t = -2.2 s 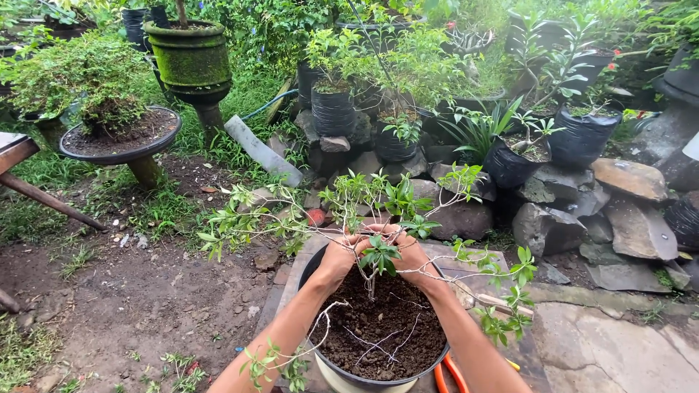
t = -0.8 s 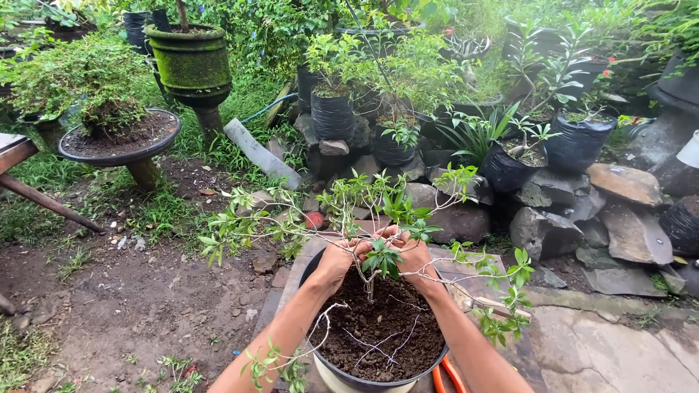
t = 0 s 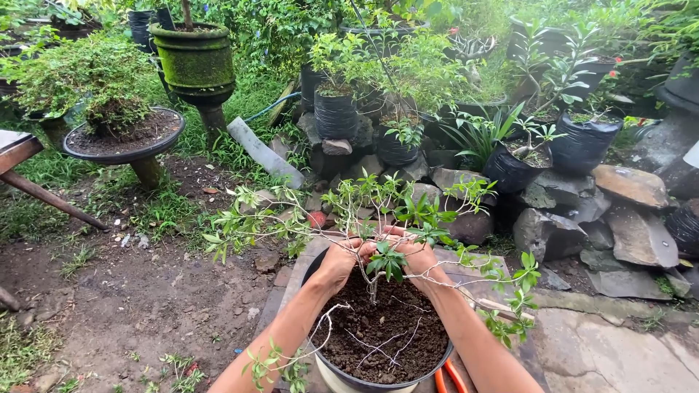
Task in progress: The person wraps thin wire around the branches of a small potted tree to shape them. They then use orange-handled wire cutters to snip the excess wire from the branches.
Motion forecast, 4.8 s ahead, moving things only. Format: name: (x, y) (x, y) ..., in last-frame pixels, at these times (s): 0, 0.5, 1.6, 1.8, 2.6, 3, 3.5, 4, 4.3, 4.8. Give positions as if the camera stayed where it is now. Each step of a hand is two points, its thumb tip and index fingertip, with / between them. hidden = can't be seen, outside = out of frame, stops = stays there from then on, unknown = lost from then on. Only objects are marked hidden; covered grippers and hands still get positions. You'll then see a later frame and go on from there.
right hand: (381, 245)/(382, 228) (379, 238)/(383, 232) (373, 238)/(373, 234) (373, 241)/(371, 235) (374, 239)/(371, 237) (375, 243)/(373, 239) (378, 246)/(371, 238) (379, 235)/(381, 233) (383, 241)/(383, 240) (378, 243)/(377, 237)

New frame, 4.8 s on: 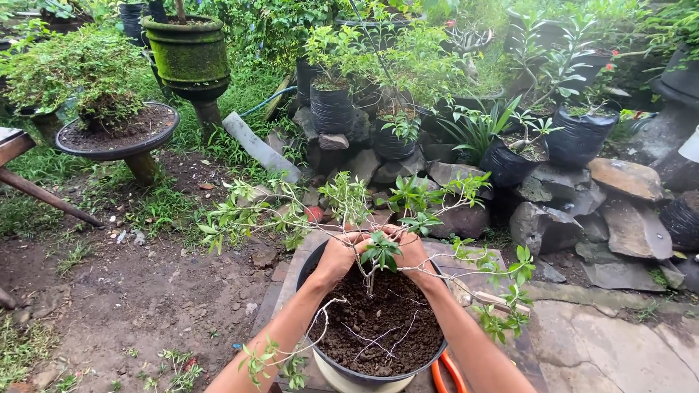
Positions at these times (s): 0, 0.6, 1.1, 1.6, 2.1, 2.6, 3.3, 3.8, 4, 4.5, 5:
thin piece of wire: (404, 299) (404, 299) (400, 301) (408, 285) (403, 292) (400, 299) (395, 308) (393, 302) (392, 302) (396, 311) (394, 310)
left hand: (377, 241)/(374, 238) (353, 244)/(362, 239) (346, 237)/(345, 233) (348, 238)/(351, 243) (293, 269)/(298, 264) outside (398, 316)/(394, 309) (390, 314)/(387, 309) (392, 314)/(388, 308) (394, 322)/(394, 315) (394, 319)/(387, 321)
right hand: (375, 239)/(374, 232) (402, 275)/(398, 270) (393, 299)/(398, 295) (407, 282)/(409, 279) (405, 285)/(403, 287) (405, 282)/(403, 284) (405, 285)/(403, 286) stops

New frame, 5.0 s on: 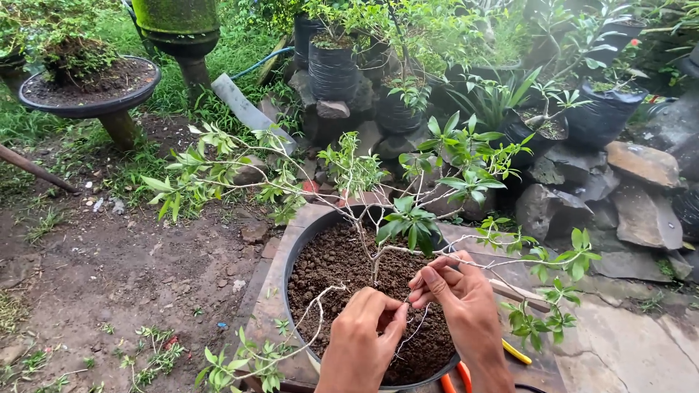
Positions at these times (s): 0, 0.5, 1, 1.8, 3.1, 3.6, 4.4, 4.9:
thin piece of wire: (407, 301) (399, 299) (402, 294) (403, 292) (408, 293) (401, 305) (405, 340) (419, 321)
left hand: (406, 312)/(396, 314) (396, 310)/(384, 323) (399, 304)/(392, 302) (398, 304)/(395, 293) (385, 298)/(385, 287) (393, 304)/(394, 297) outside (407, 320)/(402, 308)
right hand: (424, 272)/(424, 274) (416, 282)/(422, 287) (421, 278)/(422, 282) (421, 280)/(422, 283) (444, 326)/(436, 317) (411, 341)/(407, 339) (433, 321)/(422, 325) (451, 307)/(449, 305)

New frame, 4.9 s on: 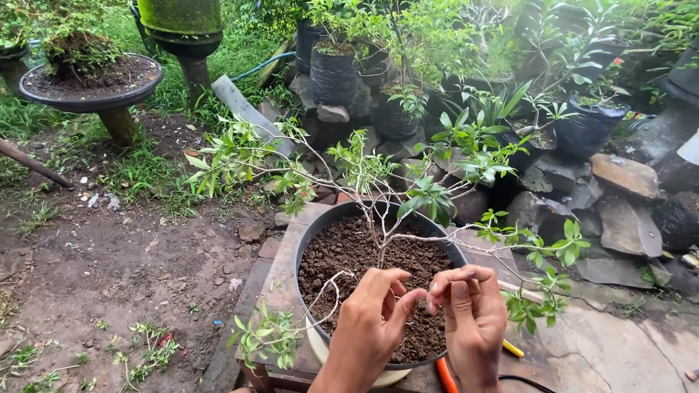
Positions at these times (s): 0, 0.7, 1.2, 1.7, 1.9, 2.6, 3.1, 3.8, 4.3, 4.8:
thin piece of wire: (427, 297) (419, 295) (413, 286) (411, 284) (411, 285) (411, 291) (408, 284) (406, 275) (401, 281) (403, 281)
left hand: (416, 295)/(412, 286) (415, 305)/(414, 301) (408, 299)/(403, 299) (409, 294)/(406, 282) (410, 298)/(408, 284) (407, 295)/(406, 293) (402, 292)/(401, 287) (397, 281)/(396, 279) (403, 287)/(401, 281) (396, 282)/(396, 285)
right hand: (456, 285)/(454, 283) (434, 277)/(431, 261) (429, 259)/(420, 253) (425, 270)/(417, 263) (421, 274)/(416, 264) (415, 284)/(416, 272) (421, 276)/(414, 270) (422, 272)/(417, 270) (406, 282)/(396, 283) (408, 284)/(394, 278)

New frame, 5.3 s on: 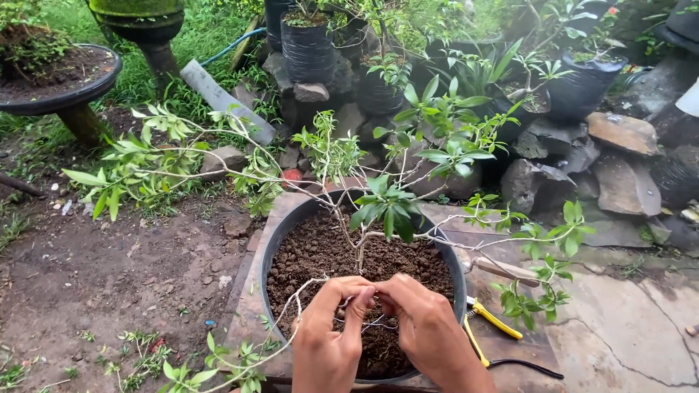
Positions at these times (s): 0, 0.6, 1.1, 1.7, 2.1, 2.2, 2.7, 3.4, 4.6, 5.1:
thin piece of wire: (376, 290) (377, 289) (397, 285) (386, 287) (381, 283) (376, 283) (378, 288) (377, 285) (380, 290) (402, 287)
left hand: (369, 294)/(370, 298) (367, 287)/(367, 286) (395, 296)/(393, 283) (373, 286)/(364, 279) (371, 283)/(379, 274) (370, 281)/(378, 274) (361, 284)/(369, 283) (365, 281)/(368, 271) (377, 286)/(377, 278) (386, 291)/(391, 277)
right hand: (397, 305)/(371, 294) (372, 318)/(365, 303) (409, 278)/(399, 277) (401, 298)/(399, 289) (392, 292)/(384, 284) (388, 293)/(376, 284) (410, 289)/(386, 290) (407, 295)/(390, 281) (398, 302)/(387, 287) (449, 305)/(445, 289)

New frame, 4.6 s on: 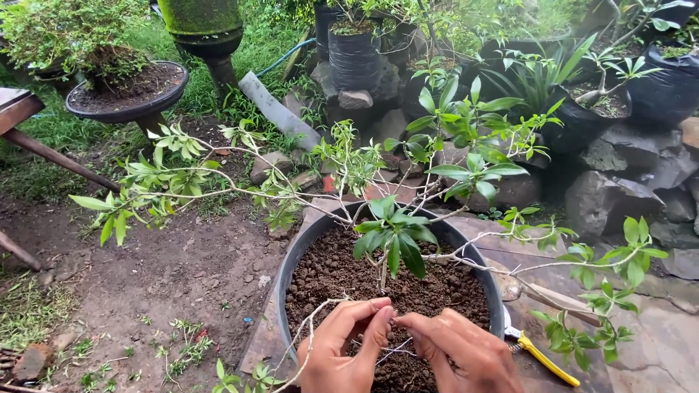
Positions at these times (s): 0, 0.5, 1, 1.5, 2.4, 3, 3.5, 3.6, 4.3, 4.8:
orange-handled wire cutters: outside outside outside outside (447, 314) (429, 296) (421, 306) (423, 308) (434, 310) (443, 316)
thin piece of wire: (393, 318) (417, 319) (426, 324) (419, 320) (400, 322) (400, 320) (398, 320) (400, 321) (410, 325) (419, 331)
left hand: (388, 314)/(390, 304) (397, 321)/(405, 305) (415, 326)/(416, 317) (406, 325)/(407, 313) (384, 312)/(383, 304) (378, 310)/(380, 304) (379, 316)/(387, 307) (380, 318)/(388, 307) (399, 324)/(398, 308) (407, 336)/(409, 318)
right hand: (414, 333)/(402, 314) (476, 344)/(472, 323) outside/(480, 365) (548, 380)/outside (426, 322)/(423, 297) (446, 312)/(432, 271) (443, 313)/(424, 280) (443, 311)/(425, 285) (453, 308)/(444, 283) (462, 304)/(461, 282)

